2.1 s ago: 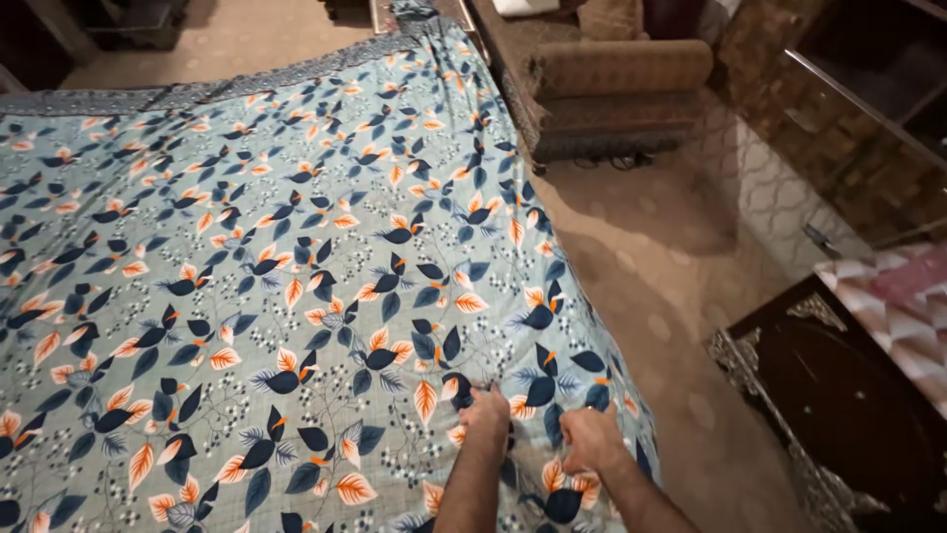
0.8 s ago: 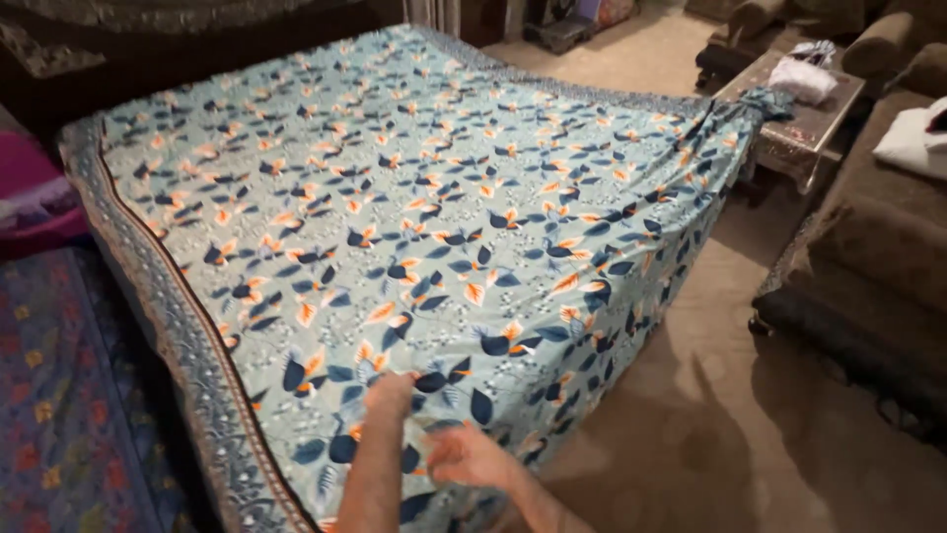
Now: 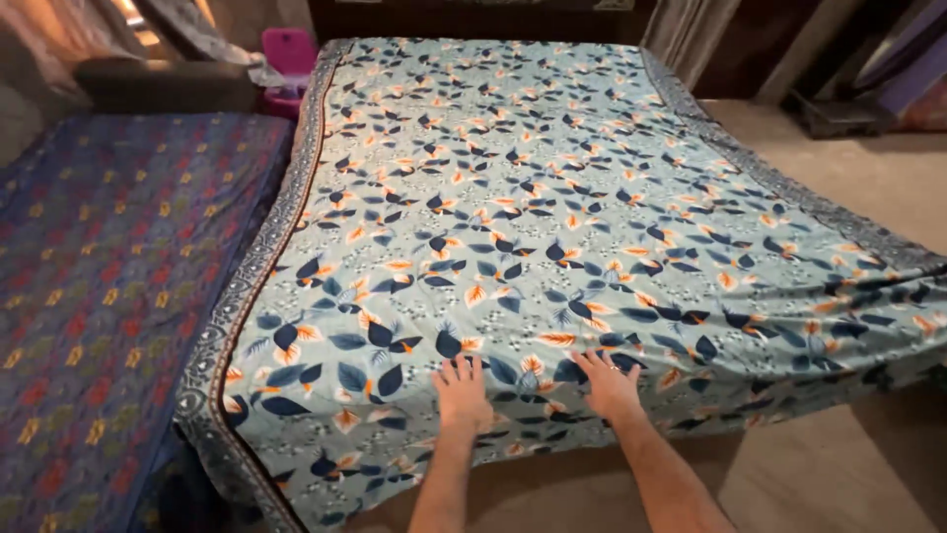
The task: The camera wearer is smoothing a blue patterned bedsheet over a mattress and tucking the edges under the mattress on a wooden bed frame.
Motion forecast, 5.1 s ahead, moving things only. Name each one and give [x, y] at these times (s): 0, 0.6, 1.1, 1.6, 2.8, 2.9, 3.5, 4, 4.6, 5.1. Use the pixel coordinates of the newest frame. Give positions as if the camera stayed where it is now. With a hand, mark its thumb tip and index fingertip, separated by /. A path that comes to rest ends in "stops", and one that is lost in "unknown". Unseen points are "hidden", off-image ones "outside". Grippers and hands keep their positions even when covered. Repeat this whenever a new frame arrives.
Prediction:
blue leaf-patterned bedsheet: [511, 222] [518, 229] [523, 226] [524, 226] [521, 228] [521, 228] [528, 206] [536, 210] [492, 244] [492, 244]
left hand: [482, 393]/[473, 353] [489, 356]/[485, 330] [503, 379]/[498, 316] [507, 373]/[505, 319] [525, 398]/[515, 321] [524, 398]/[514, 320] [527, 435]/[517, 368] [576, 408]/[562, 351] [654, 463]/[640, 391] [744, 438]/[742, 371]
right hand: [590, 401]/[574, 353] [605, 378]/[588, 325] [595, 384]/[591, 320] [600, 380]/[588, 321] [609, 377]/[588, 317] [608, 380]/[587, 316] [611, 390]/[584, 359] [659, 399]/[648, 344] [767, 446]/[757, 379] [864, 421]/[852, 372]

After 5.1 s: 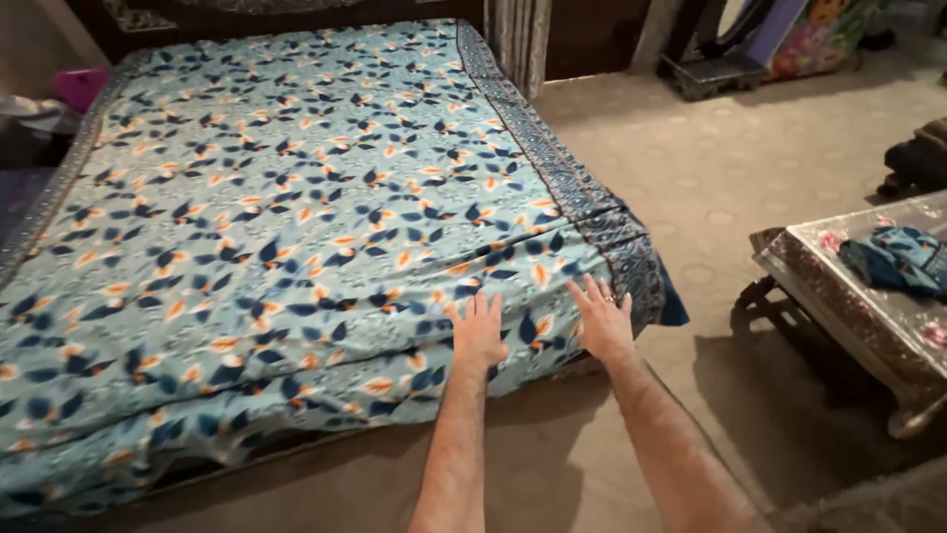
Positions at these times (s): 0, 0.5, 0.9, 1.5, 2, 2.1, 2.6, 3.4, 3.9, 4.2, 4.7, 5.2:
blue leaf-patterned bedsheet: [296, 222] [296, 222] [413, 191] [412, 167] [301, 162] stops
left hand: [502, 350]/[497, 293] [577, 322]/[573, 267] [574, 260]/[541, 256] [580, 267]/[543, 262] [618, 276]/[602, 252] [631, 265]/[607, 231] [661, 201]/[645, 169] [657, 97]/[637, 68] [662, 49]/[644, 21] [649, 20]/outside outside outside
right hand: [588, 318]/[570, 278] [650, 276]/[620, 251] [643, 263]/[629, 239] [656, 286]/[640, 253] [676, 248]/[662, 219] [698, 224]/[677, 194] [730, 166]/[717, 133] [726, 49]/[713, 25] [711, 4]/outside outside outside outside

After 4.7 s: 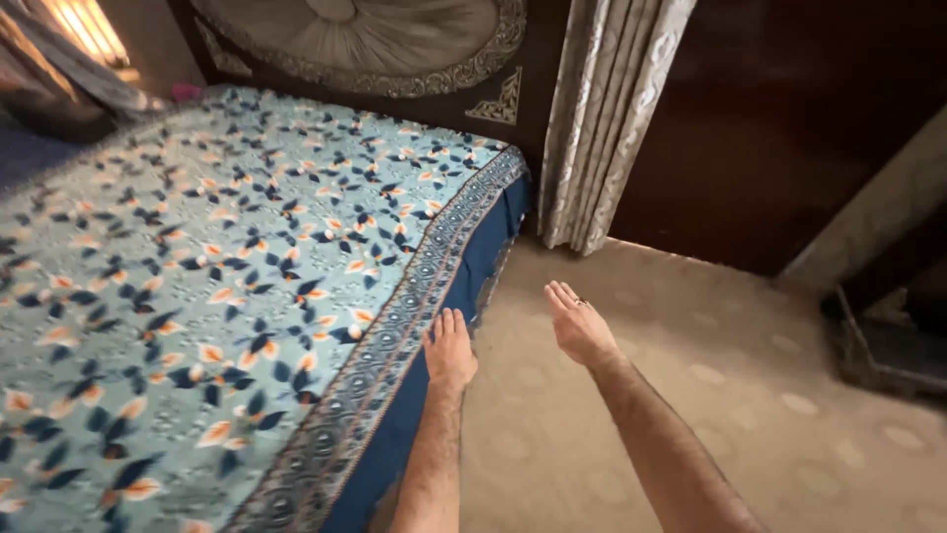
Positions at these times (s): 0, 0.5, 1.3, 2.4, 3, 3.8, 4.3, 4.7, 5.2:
blue leaf-patterned bedsheet: [222, 274] [222, 274] [222, 274] [222, 274] [222, 274] [222, 274] [400, 197] [403, 202] [402, 194]
left hand: [464, 348]/[454, 310] [494, 287]/[477, 255] [494, 216]/[468, 195] [490, 185]/[465, 169] [470, 217]/[452, 202] [432, 235]/[429, 224] [439, 223]/[437, 217] [442, 231]/[435, 213] [455, 214]/[452, 215]
right hand: [558, 328]/[550, 292] [573, 242]/[561, 214] [542, 159]/[525, 142] [503, 155]/[483, 143] [489, 187]/[472, 182] [454, 207]/[443, 209] [459, 204]/[458, 203] [466, 201]/[468, 201] [464, 200]/[466, 200]

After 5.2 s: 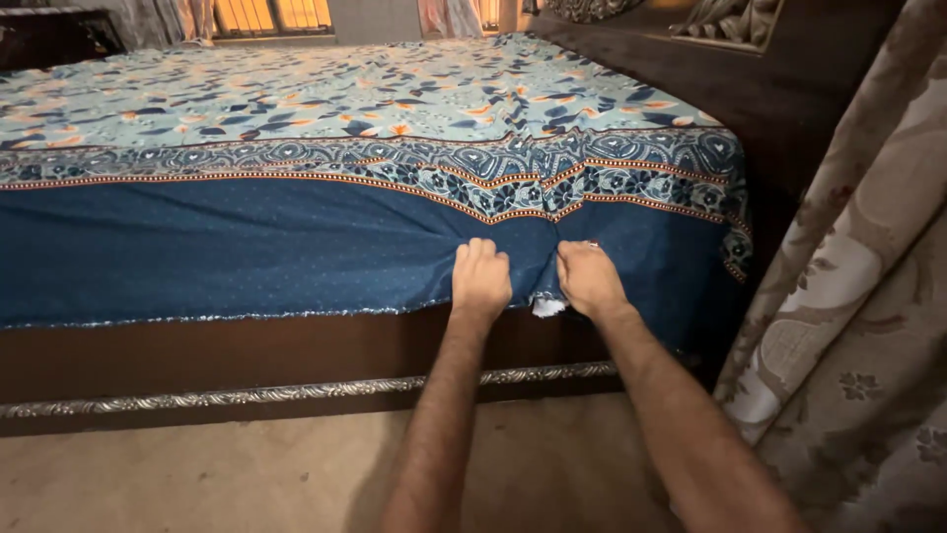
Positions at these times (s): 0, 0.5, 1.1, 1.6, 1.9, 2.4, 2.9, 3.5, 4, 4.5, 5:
blue leaf-patterned bedsheet: [355, 133] [365, 132] [383, 128] [389, 134] [383, 133] [389, 126] [397, 121] [379, 119] [378, 121] [378, 128] [398, 121]
left hand: [504, 266]/[500, 266] [518, 273]/[494, 256] [512, 309]/[494, 251] [514, 304]/[496, 253] [512, 306]/[492, 257] [524, 286]/[522, 256] [522, 281]/[522, 249] [517, 263]/[517, 248] [525, 265]/[517, 249] [540, 262]/[535, 260] [538, 257]/[537, 238]
right hand: [559, 256]/[565, 260] [536, 274]/[553, 250] [534, 304]/[534, 251] [524, 309]/[529, 251] [520, 311]/[525, 251] [533, 264]/[530, 244] [536, 265]/[532, 244] [531, 293]/[531, 249] [534, 292]/[541, 250] [541, 272]/[541, 254] [598, 262]/[620, 237]

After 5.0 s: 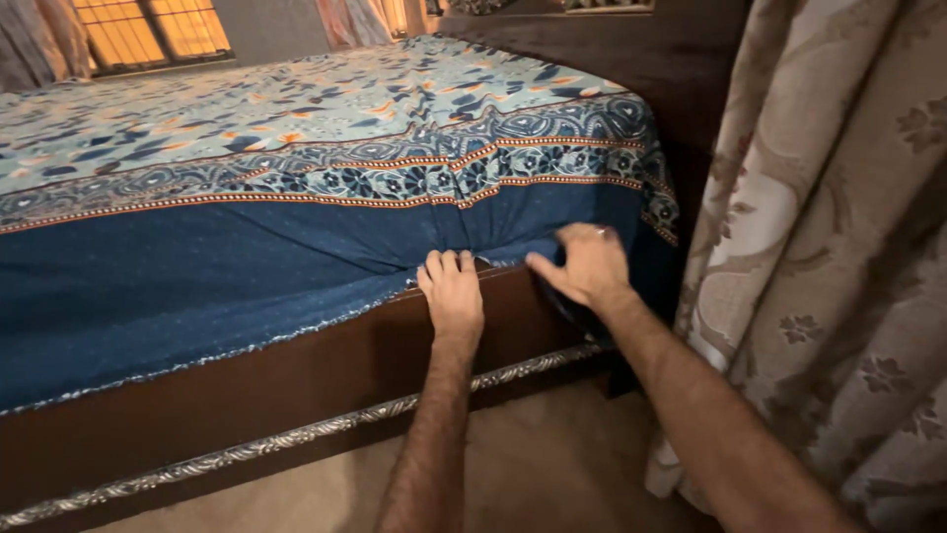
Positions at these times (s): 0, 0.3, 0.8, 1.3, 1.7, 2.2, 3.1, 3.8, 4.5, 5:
blue leaf-patterned bedsheet: [311, 148] [313, 151] [320, 157] [331, 155] [336, 153] [335, 152] [337, 166] [341, 167] [332, 173] [337, 174]
left hand: [469, 273]/[465, 252] [520, 300]/[500, 254] [523, 298]/[499, 251] [525, 294]/[517, 246] [525, 309]/[519, 238] [532, 313]/[514, 242] [540, 252]/[539, 245] [550, 296]/[542, 246] [549, 271]/[543, 239] [549, 289]/[550, 243]
right hand: [533, 269]/[552, 238] [542, 238]/[574, 228] [547, 243]/[563, 250] [529, 251]/[564, 228] [542, 232]/[559, 231] [564, 241]/[594, 229] [601, 235]/[611, 225] [586, 232]/[625, 237] [556, 232]/[582, 223] [549, 231]/[595, 238]

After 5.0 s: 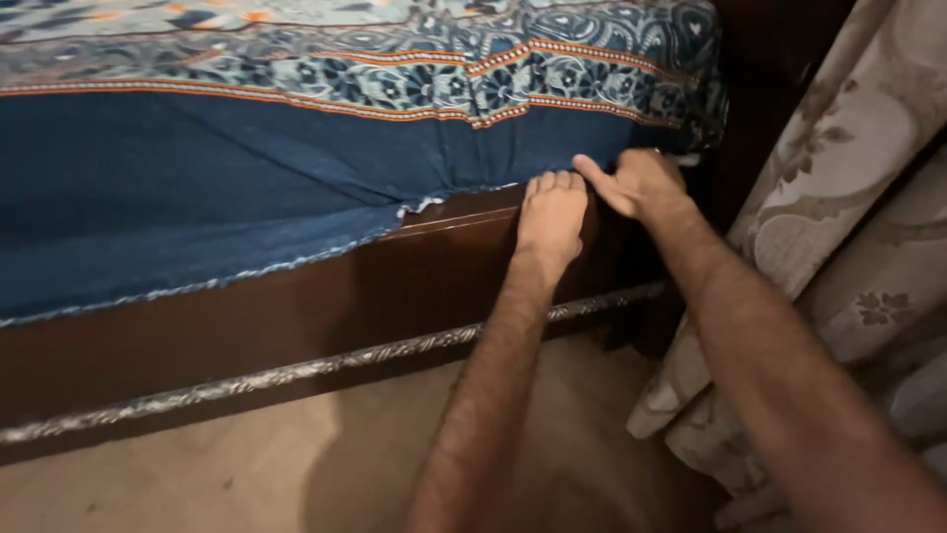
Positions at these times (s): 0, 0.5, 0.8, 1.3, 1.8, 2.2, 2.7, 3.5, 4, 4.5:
blue leaf-patterned bedsheet: [326, 67] [281, 71] [281, 66] [298, 62] [273, 79] [231, 92] [233, 118] [192, 112] [204, 105] [226, 115]
left hand: [568, 232]/[575, 178] [418, 224]/[412, 221] [443, 241]/[405, 197] [375, 190]/[383, 158] [332, 215]/[331, 213] [357, 234]/[364, 221] [366, 275]/[339, 215] [312, 282]/[296, 221] [350, 280]/[323, 212] [329, 254]/[337, 208]
right hand: [576, 164]/[624, 178] [599, 168]/[627, 163] [552, 177]/[568, 163] [435, 166]/[449, 170] [363, 219]/[377, 217] [404, 257]/[400, 199] [386, 271]/[371, 203] [381, 280]/[390, 196] [404, 278]/[414, 195] [426, 263]/[435, 188]

